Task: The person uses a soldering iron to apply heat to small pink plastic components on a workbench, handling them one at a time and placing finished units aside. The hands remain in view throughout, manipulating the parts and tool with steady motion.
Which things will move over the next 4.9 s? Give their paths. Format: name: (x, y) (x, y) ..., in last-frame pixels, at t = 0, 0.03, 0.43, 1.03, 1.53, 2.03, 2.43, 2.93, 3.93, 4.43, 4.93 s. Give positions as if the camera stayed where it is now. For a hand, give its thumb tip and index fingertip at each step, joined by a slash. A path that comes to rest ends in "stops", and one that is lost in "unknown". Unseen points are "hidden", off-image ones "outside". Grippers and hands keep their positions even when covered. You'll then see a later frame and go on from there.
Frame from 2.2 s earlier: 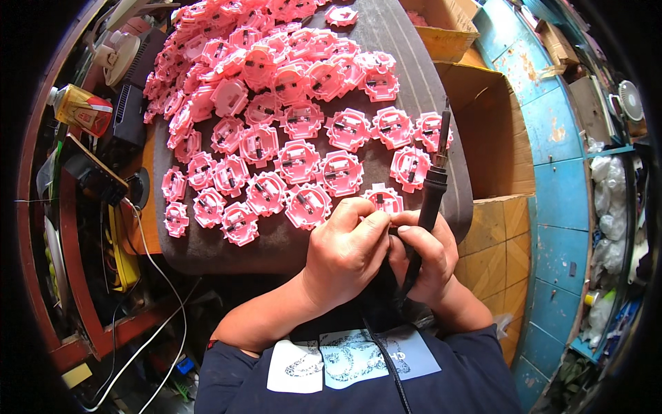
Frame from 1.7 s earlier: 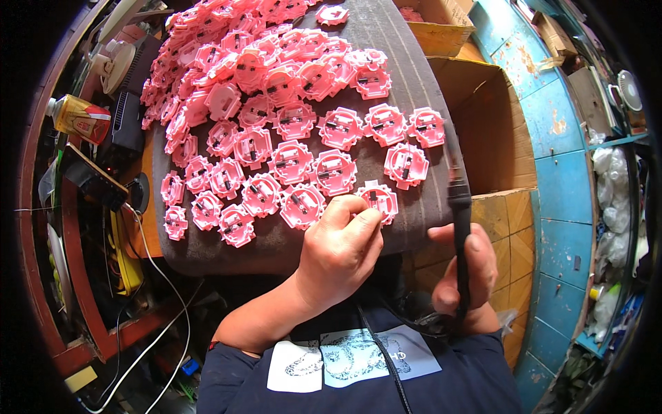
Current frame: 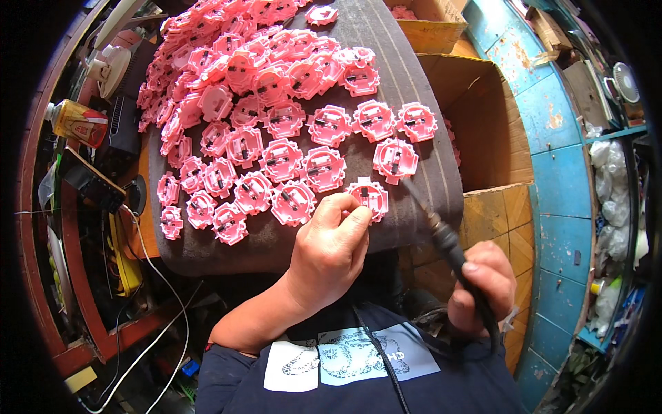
black soldering iron: (447, 240) (455, 232) (451, 124) (491, 137) (474, 129) (512, 172) (453, 187) (446, 169) (453, 209) (439, 260) (434, 259)
pink plastic component: (367, 199) (369, 198) (369, 199) (369, 199) (368, 199) (412, 158) stops
pink plastic component: (395, 159) (395, 159) (395, 159) (422, 175) (419, 178) (448, 189) (389, 210) (386, 197) stops
left hand: (362, 227)/(372, 210) (362, 227)/(373, 210) (364, 225)/(375, 210) (363, 228)/(374, 213) (365, 227)/(374, 212) (411, 182)/(416, 164) (386, 241)/(399, 218) (381, 224)/(393, 210) (381, 218)/(384, 211) (378, 215)/(377, 211) (382, 214)/(373, 215)
right hand: (441, 296)/(464, 268) (444, 293)/(470, 260) (417, 181)/(426, 156) (450, 189)/(468, 167) (445, 178)/(457, 159) (459, 209)/(484, 190) (397, 236)/(417, 224) (397, 226)/(417, 207) (427, 314)/(463, 244) (442, 307)/(456, 278) (436, 297)/(450, 277)

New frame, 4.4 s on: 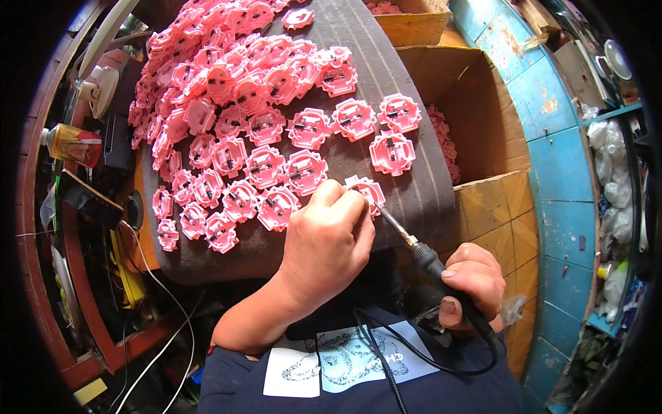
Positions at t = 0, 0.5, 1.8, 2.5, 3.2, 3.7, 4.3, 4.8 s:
black soldering iron: (426, 258) (421, 256) (454, 69) (470, 77) (529, 151) (497, 166) (444, 156) (450, 189)
pink plastic component: (364, 196) (364, 195) (363, 197) (362, 198) (384, 174) (408, 140) stops
pink plastic component: (399, 113) (399, 113) (399, 113) (419, 119) (471, 178) (417, 185) (375, 184) (374, 185)
left hand: (363, 215)/(361, 211) (367, 214)/(358, 216) (362, 213)/(360, 211) (364, 216)/(363, 213) (386, 191)/(383, 189) (383, 190)/(393, 170) (377, 218)/(384, 196) (377, 210)/(380, 197)
right hand: (432, 306)/(445, 275) (426, 295)/(439, 275) (431, 116)/(439, 94) (440, 126)/(454, 94) (491, 186)/(518, 161) (431, 202)/(464, 184) (384, 213)/(406, 191) (384, 228)/(395, 220)

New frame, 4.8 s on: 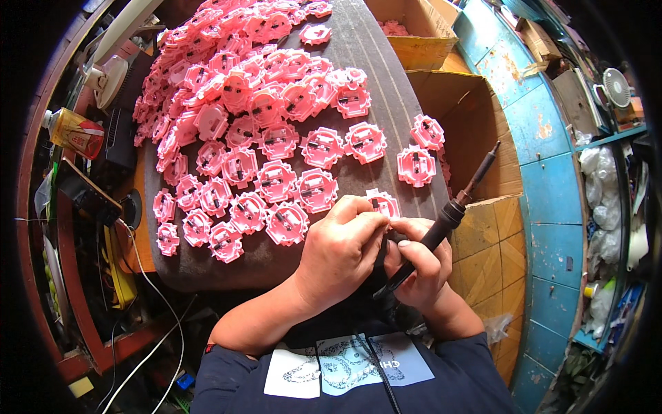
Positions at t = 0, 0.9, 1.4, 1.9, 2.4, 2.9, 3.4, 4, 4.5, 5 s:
black soldering iron: (451, 214) (458, 250) (428, 268) (428, 269) (453, 208) (392, 87) (416, 76) (494, 181) (431, 174) (434, 167)
pink plastic component: (416, 166) (416, 166) (416, 166) (416, 166) (416, 166) (416, 166) (416, 166) (437, 133) hidden hidden
pink plastic component: (382, 207) (376, 209) (375, 208) (375, 208) (376, 209) (378, 207) (379, 207) (418, 151) stops
pink plastic component: (364, 142) (364, 142) (364, 142) (364, 142) (364, 142) (364, 142) (378, 137) (432, 203) (382, 197) (384, 196)
left hand: (381, 230)/(385, 218) (376, 225)/(378, 218) (374, 226)/(378, 220) (374, 226)/(378, 220) (374, 228)/(378, 220) (377, 229)/(380, 219) (379, 230)/(383, 219) (414, 168)/(418, 148) (378, 232)/(388, 210) (387, 224)/(391, 211)
right hand: (386, 247)/(401, 241) (442, 317)/(461, 270) (432, 302)/(446, 282) (431, 301)/(443, 283) (431, 251)/(442, 235) (397, 142)/(382, 115) (405, 132)/(406, 106) (450, 218)/(478, 199) (395, 223)/(409, 206) (398, 219)/(414, 199)

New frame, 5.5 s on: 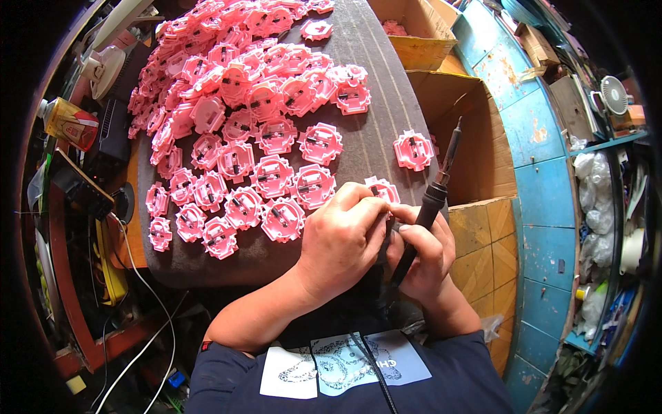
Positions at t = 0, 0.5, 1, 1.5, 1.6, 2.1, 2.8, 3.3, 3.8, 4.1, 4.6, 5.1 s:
black soldering iron: (434, 197) (451, 212) (428, 258) (424, 256) (425, 257) (421, 259) (450, 211) (436, 199) (445, 190) (450, 218) (428, 255) (425, 257)
pink plastic component: (381, 195) (376, 198) (375, 197) (374, 197) (374, 197) (374, 197) (375, 198) (373, 200) (368, 199) stops
right hand: (390, 232)/(405, 224) (419, 286)/(448, 238) (430, 299)/(434, 273) (427, 292)/(430, 271) (427, 292)/(431, 271) (423, 292)/(424, 275) (429, 255)/(441, 234) (410, 239)/(422, 224) (406, 241)/(425, 213) (425, 298)/(460, 235) (432, 291)/(440, 270) (430, 291)/(439, 271)

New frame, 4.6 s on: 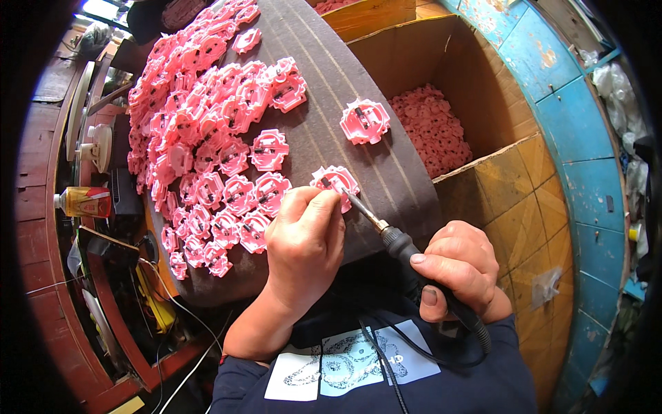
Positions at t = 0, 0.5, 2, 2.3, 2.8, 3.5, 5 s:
black soldering iron: (397, 243) (396, 245) (420, 197) (431, 169) (433, 143) (421, 137) (392, 117)
left hand: (334, 209)/(338, 196) (336, 209)/(339, 195) (344, 210)/(345, 197) (349, 208)/(347, 198) (354, 206)/(349, 196) (357, 194)/(349, 191) (322, 216)/(316, 199)
right hand: (412, 285)/(414, 259) (413, 283)/(413, 260) (416, 262)/(433, 220) (420, 239)/(431, 205) (390, 209)/(399, 196) (381, 201)/(388, 185) (353, 203)/(362, 170)

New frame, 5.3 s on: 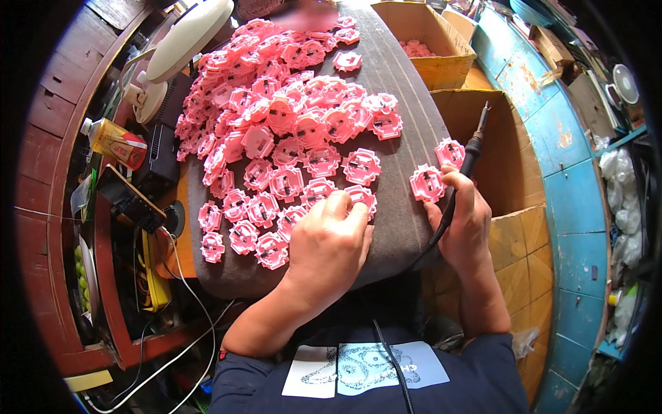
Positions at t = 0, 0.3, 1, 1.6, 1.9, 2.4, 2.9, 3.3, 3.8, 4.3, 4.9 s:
black soldering iron: (473, 148) (464, 175) (456, 182) (461, 183) (460, 212) (455, 202) (472, 249) (450, 274) (446, 276) (443, 277) (465, 255)
pink plastic component: (359, 202) (382, 206) (405, 212) (412, 217) (411, 216) (407, 214) stops
left hand: (364, 228)/(362, 212) (380, 236)/(388, 224) (399, 245)/(410, 217) (415, 241)/(420, 226) (416, 238)/(416, 226) (410, 237)/(414, 225) (404, 241)/(410, 229) stops
right hand: (429, 203)/(446, 175) (419, 229)/(434, 211) (420, 233)/(428, 221) (426, 237)/(438, 224) (417, 253)/(429, 248) (416, 249)/(429, 238) (457, 301)/(480, 261) (449, 300)/(461, 290) (447, 301)/(457, 292) (444, 302)/(452, 293) (454, 290)/(473, 276)

